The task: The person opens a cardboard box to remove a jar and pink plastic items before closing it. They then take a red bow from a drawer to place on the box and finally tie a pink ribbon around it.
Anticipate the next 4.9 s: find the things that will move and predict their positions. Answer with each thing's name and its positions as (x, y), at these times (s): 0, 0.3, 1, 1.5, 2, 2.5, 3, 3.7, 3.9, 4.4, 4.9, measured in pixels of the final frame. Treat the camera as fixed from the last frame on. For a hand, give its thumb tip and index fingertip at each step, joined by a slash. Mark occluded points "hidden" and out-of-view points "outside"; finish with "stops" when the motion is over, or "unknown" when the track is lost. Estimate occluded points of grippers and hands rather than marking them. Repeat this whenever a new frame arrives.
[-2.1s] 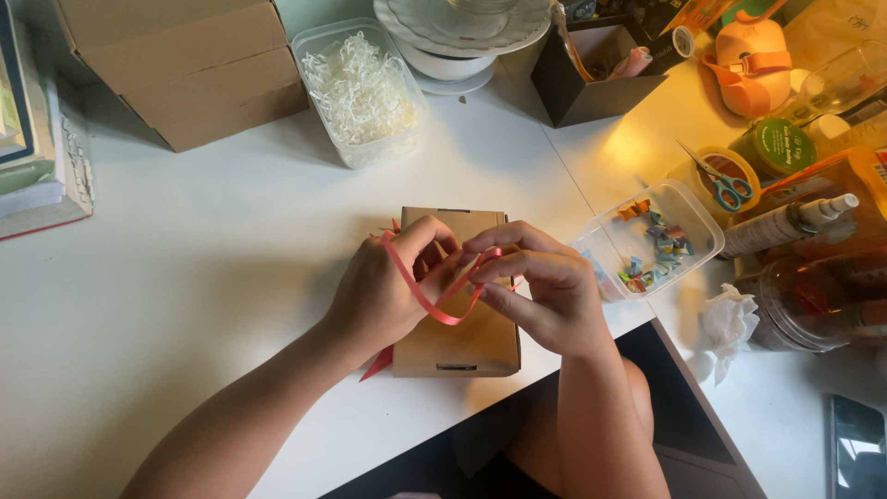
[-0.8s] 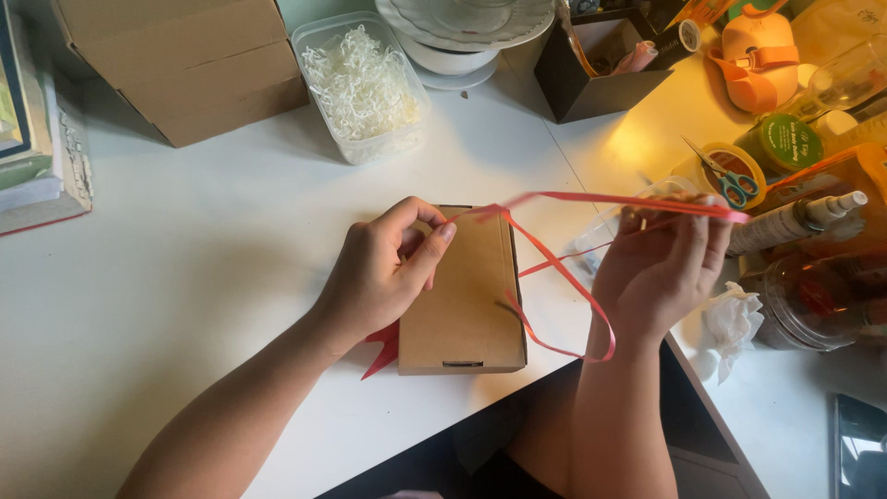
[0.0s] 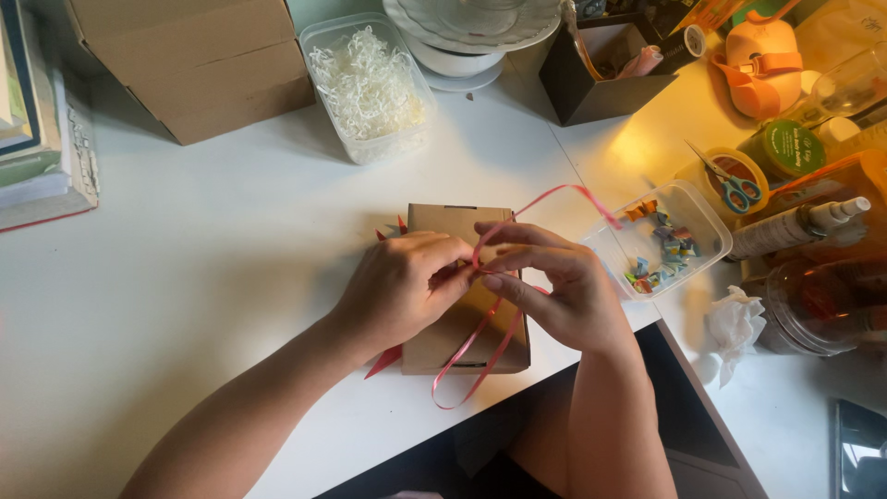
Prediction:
thin pink ribbon: (480, 266) (477, 259) (478, 244) (479, 253) (479, 254) (475, 258) (473, 264) (479, 266) (474, 270) (473, 257) (470, 256)
left hand: (469, 275)/(463, 266) (467, 264)/(454, 260) (461, 266)/(467, 248) (462, 260)/(472, 242) (466, 262)/(472, 249) (466, 262)/(465, 257) (468, 269)/(459, 264) (474, 266)/(477, 257) (468, 279)/(458, 271) (459, 264)/(457, 262) (382, 197)/(375, 212)
right hand: (494, 284)/(488, 272) (492, 278)/(490, 265) (496, 253)/(495, 256) (491, 264)/(484, 277) (500, 256)/(492, 273) (492, 264)/(490, 282) (494, 265)/(488, 279) (490, 271)/(481, 281) (492, 279)/(487, 288) (508, 268)/(500, 274) (556, 227)/(547, 217)

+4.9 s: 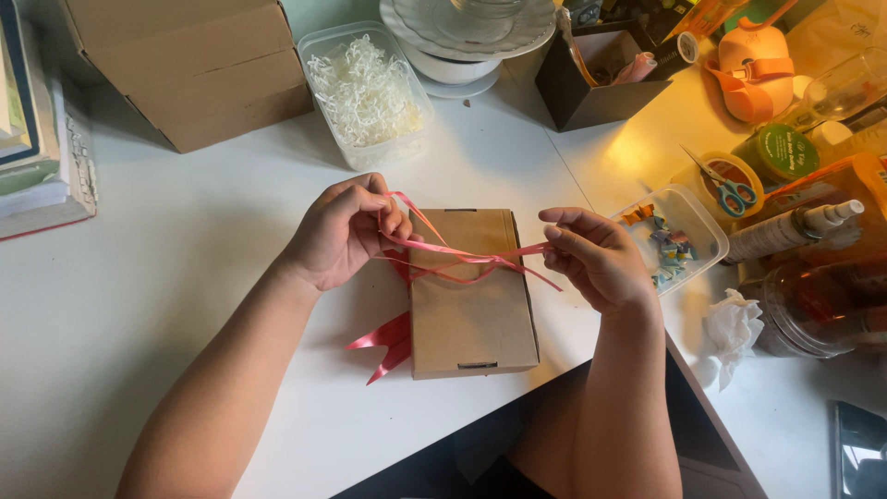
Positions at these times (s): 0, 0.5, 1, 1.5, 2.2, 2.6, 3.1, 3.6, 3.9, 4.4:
thin pink ribbon: (468, 258) (478, 259) (490, 268) (492, 263) (485, 270) (479, 268) (483, 275) (479, 281) (490, 277) (490, 253)
small flat cardboard box: (473, 292) (473, 292) (473, 292) (472, 287) (466, 286) (466, 286) (461, 287) (453, 289) stops
left hand: (381, 200)/(374, 215) (355, 168)/(349, 180) (350, 213)/(309, 178) (457, 269)/(427, 209) (422, 265)/(387, 269) (430, 251)/(403, 266) (443, 221)/(439, 244) (445, 237)/(429, 258) (455, 241)/(456, 262) (464, 248)/(480, 235)
right hand: (554, 229)/(546, 218) (578, 229)/(568, 221) (565, 262)/(566, 261) (560, 248)/(560, 248) (568, 268)/(573, 271) (583, 262)/(596, 277) (568, 238)/(569, 260) (544, 236)/(552, 261) (546, 246)/(535, 253) (505, 257)/(507, 239)

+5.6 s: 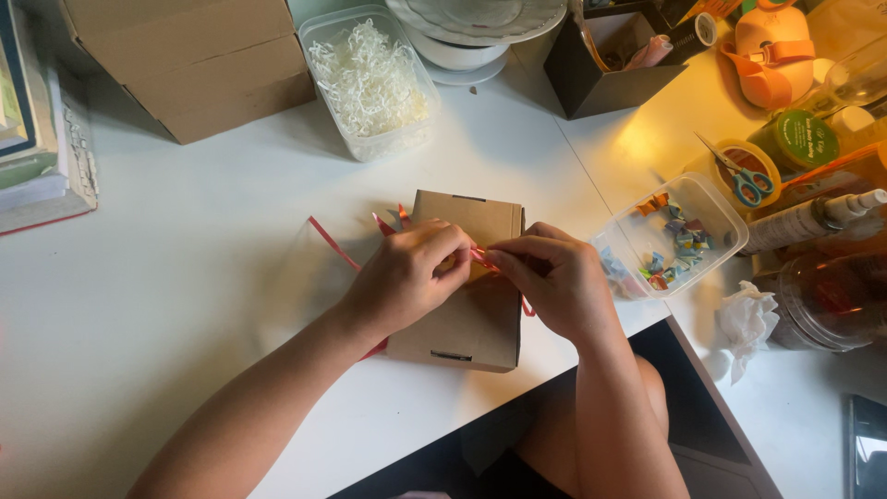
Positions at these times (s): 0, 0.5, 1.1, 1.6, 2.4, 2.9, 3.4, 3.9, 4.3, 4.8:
left hand: (466, 257)/(459, 253) (466, 265)/(477, 258) (469, 275)/(478, 262) (444, 256)/(430, 258) (376, 247)/(361, 247) (369, 250)/(354, 246) (403, 216)/(409, 220) (407, 219)/(405, 230) (398, 226)/(388, 233) (391, 238)/(373, 244)
right hand: (496, 256)/(497, 248) (494, 248)/(491, 255) (497, 257)/(488, 270) (514, 242)/(509, 235) (541, 253)/(539, 247) (552, 256)/(551, 253) (563, 246)/(555, 249) (543, 230)/(558, 251) (545, 230)/(557, 251) (548, 244)/(559, 262)

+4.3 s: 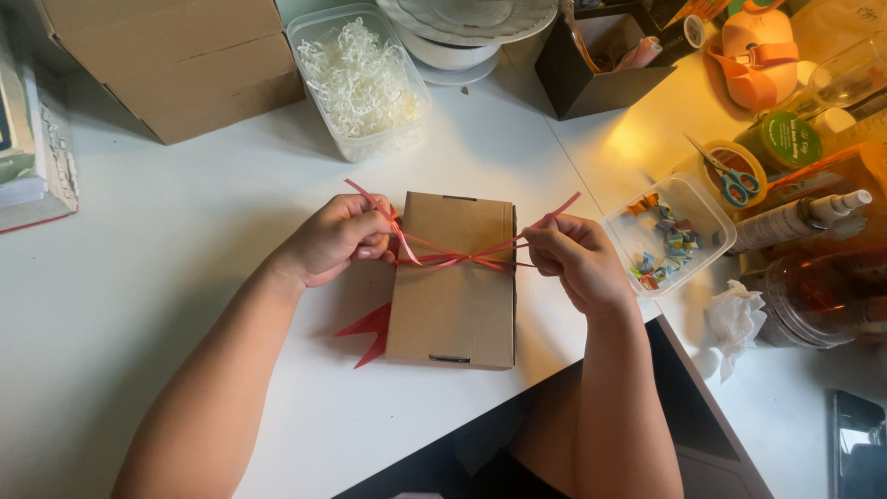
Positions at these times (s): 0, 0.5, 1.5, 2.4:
left hand: (387, 222)/(377, 229) (380, 234)/(362, 240) (373, 233)/(350, 237) (369, 232)/(348, 240)
right hand: (535, 228)/(546, 248) (537, 242)/(548, 260) (532, 253)/(559, 276) (537, 257)/(560, 281)

